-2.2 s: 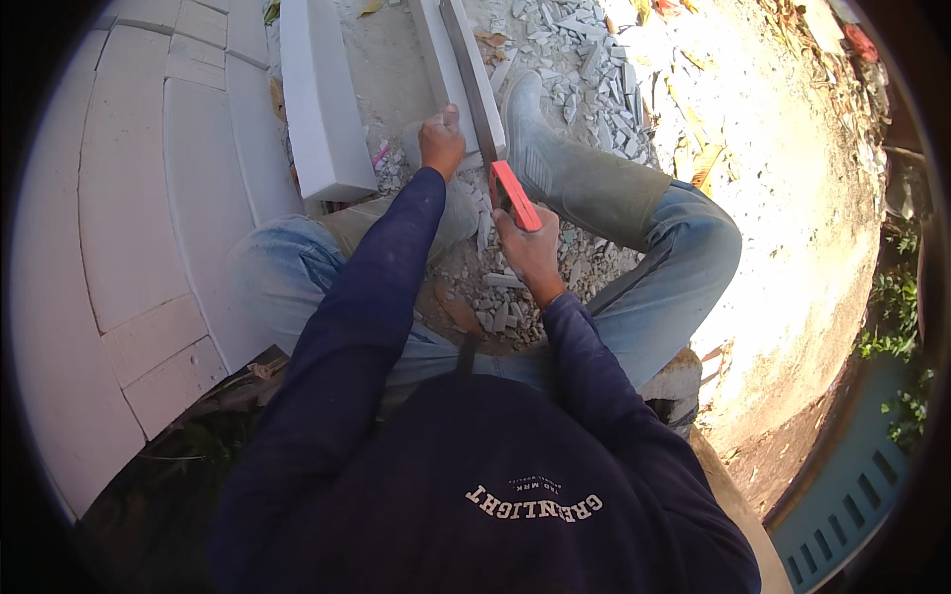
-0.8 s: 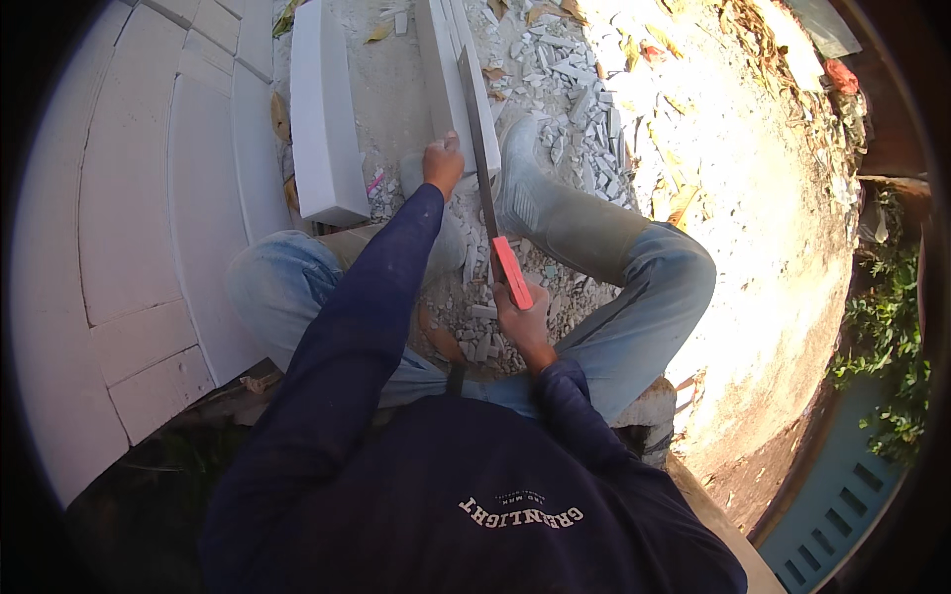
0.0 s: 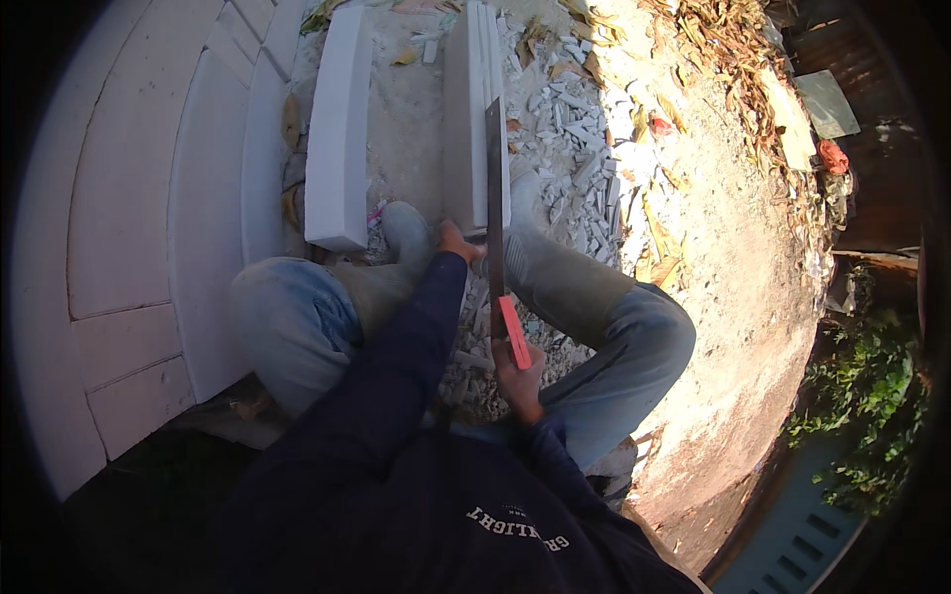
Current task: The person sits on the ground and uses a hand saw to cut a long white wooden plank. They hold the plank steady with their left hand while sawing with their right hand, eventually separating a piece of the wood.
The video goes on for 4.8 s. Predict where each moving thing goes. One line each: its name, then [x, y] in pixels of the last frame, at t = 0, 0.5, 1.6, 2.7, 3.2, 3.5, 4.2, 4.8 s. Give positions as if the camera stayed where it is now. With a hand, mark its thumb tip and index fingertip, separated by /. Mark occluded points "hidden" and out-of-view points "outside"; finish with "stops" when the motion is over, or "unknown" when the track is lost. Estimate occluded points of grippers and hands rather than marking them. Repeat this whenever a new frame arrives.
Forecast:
hand saw with red handle: [496, 249] [494, 241] [474, 267] [459, 257] [454, 230] [447, 230] [461, 245] [465, 252]
long white plank with lengthwise grooves: [475, 113] [476, 108] [481, 117] [422, 105] stops
left hand: [451, 209]/[467, 221] [452, 204]/[472, 204] [505, 78]/[459, 45] [391, 90]/[381, 93] [423, 174]/[429, 180] [414, 172]/[424, 175] [415, 148]/[429, 171] [412, 140]/[403, 138]
right hand: [497, 342]/[501, 356] [496, 338]/[499, 350] [474, 373]/[480, 353] [474, 334]/[477, 304] [471, 319]/[472, 325] [469, 323]/[469, 327] [482, 326]/[485, 304] [486, 334]/[495, 305]

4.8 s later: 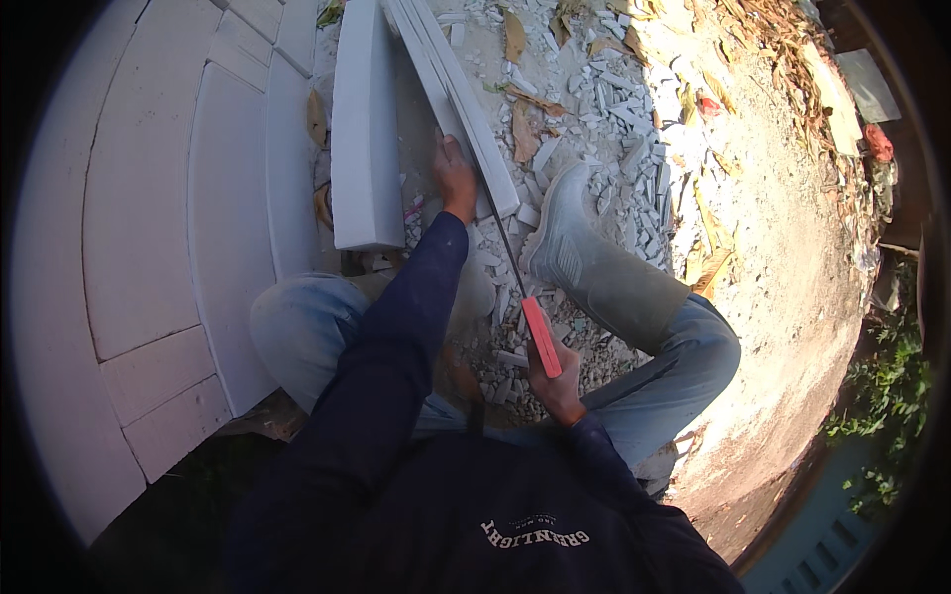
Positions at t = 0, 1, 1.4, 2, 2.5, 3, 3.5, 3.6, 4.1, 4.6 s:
hand saw with red handle: [510, 255] [517, 255] [496, 203] [523, 248] [525, 270] [521, 254] [523, 264] [502, 208] [510, 211] [500, 203]
left hand: [449, 134]/[440, 130] [457, 126]/[450, 119] [450, 124]/[446, 115] [459, 122]/[454, 116] [451, 109]/[445, 105] [446, 112]/[450, 109] [446, 111]/[451, 110] [447, 110]/[450, 107] [450, 106]/[458, 105] [447, 108]/[449, 105]
right hand: [530, 342]/[540, 311] [540, 340]/[547, 315] [523, 292]/[524, 276] [553, 347]/[556, 328] [551, 353]/[553, 338] [547, 344]/[550, 343] [550, 348]/[556, 334] [532, 297]/[536, 288] [539, 296]/[540, 283] [531, 291]/[534, 285]

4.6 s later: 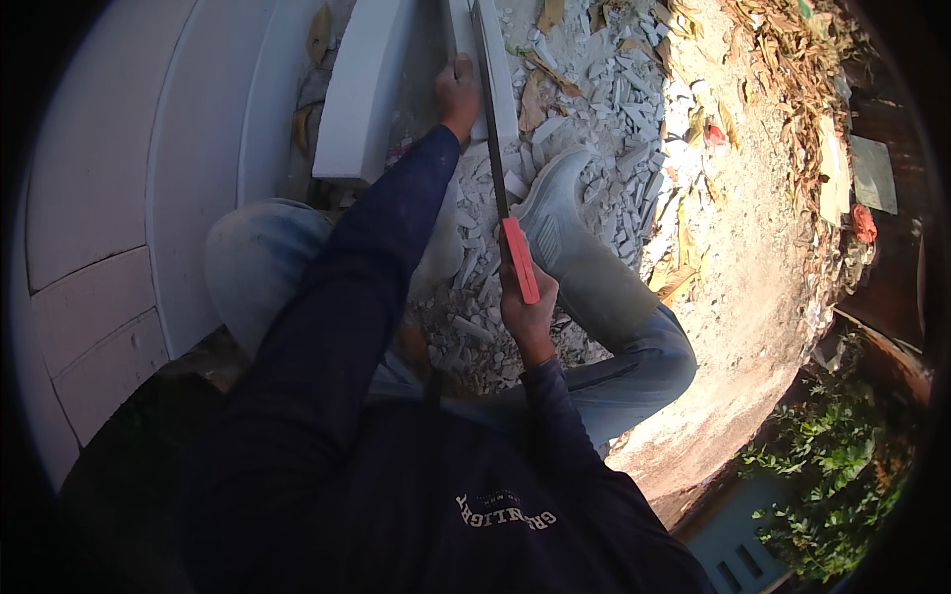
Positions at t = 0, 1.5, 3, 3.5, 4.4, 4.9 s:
hand saw with red handle: [496, 166] [508, 196] [504, 150] [504, 118] [511, 112] [498, 49]
long white plank with lengthwise grooves: [478, 37] [483, 24] [474, 4] stops
right hand: [508, 264]/[511, 259] [519, 293]/[525, 275] [521, 247]/[523, 240] [518, 221]/[531, 244] [523, 217]/[535, 237] [508, 126]/[522, 143]

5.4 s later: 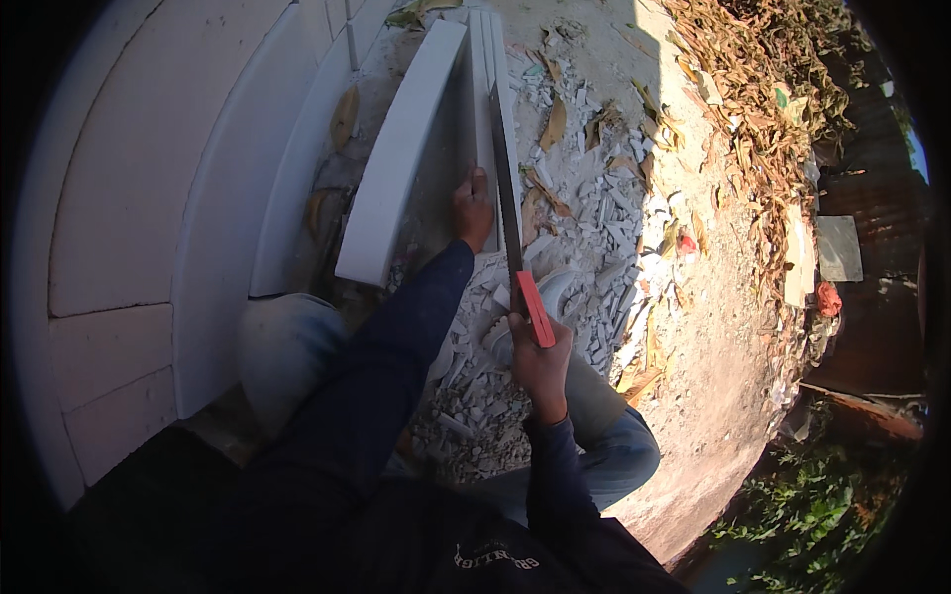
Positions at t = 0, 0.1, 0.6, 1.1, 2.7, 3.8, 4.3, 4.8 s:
hand saw with red handle: [510, 226] [511, 201] [526, 291] [539, 264] [510, 208] [510, 258] [513, 254] [512, 234]
right hand: [514, 314]/[518, 324] [519, 292]/[525, 288] [531, 403]/[538, 416] [526, 368]/[530, 360] [514, 294]/[517, 281] [508, 343]/[515, 328] [512, 350]/[520, 333] [510, 328]/[514, 332]

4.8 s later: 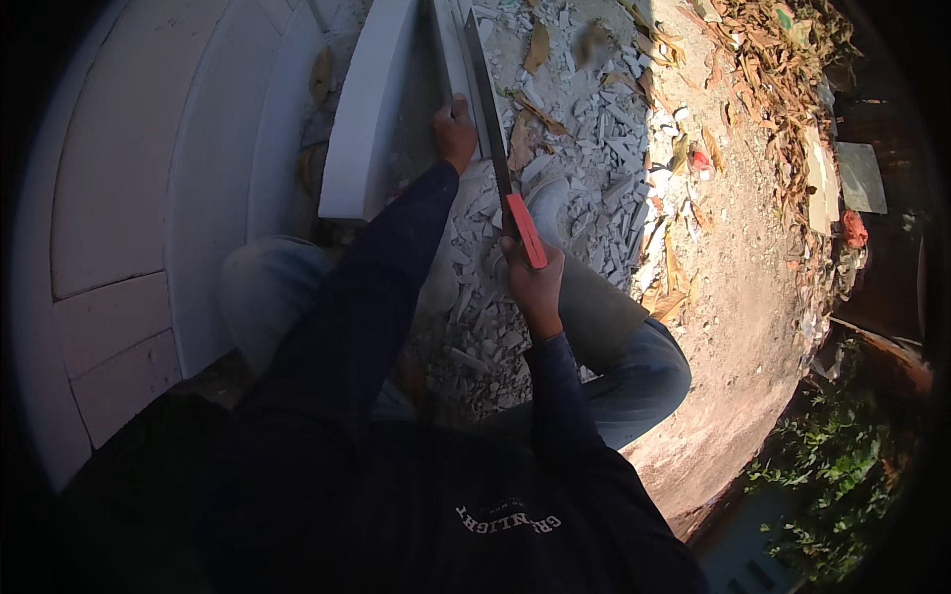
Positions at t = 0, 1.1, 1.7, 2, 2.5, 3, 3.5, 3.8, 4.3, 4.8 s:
hand saw with red handle: [498, 151] [505, 208] [524, 240] [519, 205] [518, 201] [490, 225] [482, 252] [472, 254] [482, 281] [485, 260]
long white plank with lengthwise grooves: [461, 59] [457, 48] [468, 51] [469, 40] [461, 28] [448, 42] [456, 60] [439, 58] [460, 81] [461, 71]
left hand: [461, 96]/[462, 103] [459, 90]/[451, 88] [465, 84]/[462, 85] [471, 74]/[464, 78] [477, 111]/[454, 133] [441, 141]/[454, 136] [429, 143]/[415, 158] [428, 52]/[415, 56] [438, 79]/[441, 86] [443, 75]/[450, 90]
right hand: [507, 249]/[514, 254] [518, 311]/[524, 296] [533, 347]/[536, 345] [530, 302]/[533, 298] [532, 303]/[533, 302] [508, 327]/[510, 335] [490, 356]/[498, 337] [481, 362]/[493, 339] [483, 387]/[495, 368] [488, 363]/[502, 342]

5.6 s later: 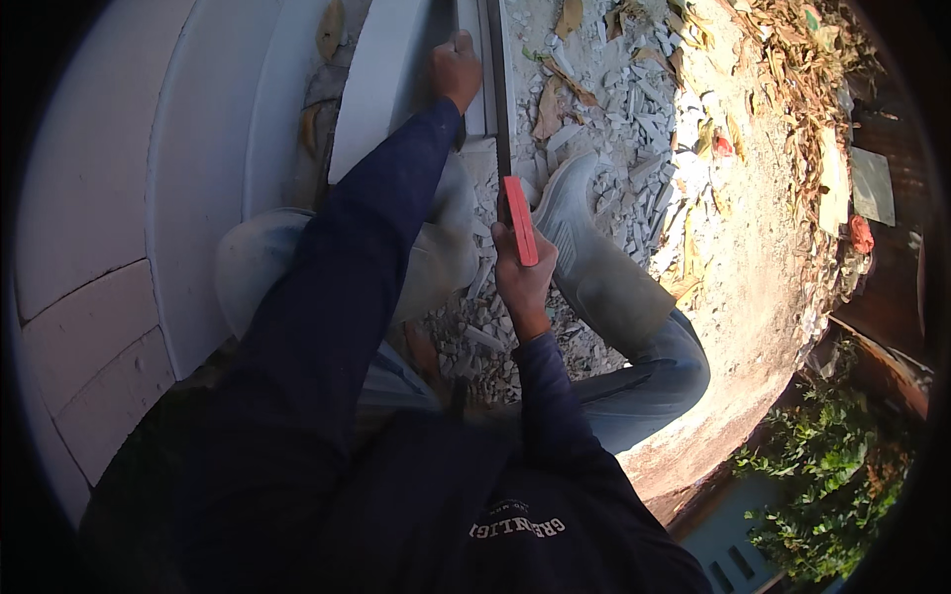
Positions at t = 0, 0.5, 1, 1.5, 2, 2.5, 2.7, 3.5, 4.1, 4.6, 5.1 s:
hand saw with red handle: [502, 131] [506, 133] [504, 123] [508, 130] [510, 120] [510, 128] [517, 204] [509, 118] [513, 204] [516, 207] [516, 219]
long white plank with lengthwise grooves: [483, 37] [488, 34] [486, 29] [489, 27] [487, 20] [486, 22] [494, 26] [486, 19] [479, 13] [487, 6] outside
right hand: [499, 230]/[506, 213] [501, 242]/[508, 235] [499, 226]/[502, 230] [501, 228]/[510, 247] [505, 222]/[510, 216] [511, 230]/[514, 238] [515, 302]/[519, 312] [503, 219]/[508, 217] [520, 316]/[522, 312] [516, 327]/[526, 306] [520, 332]/[525, 314]

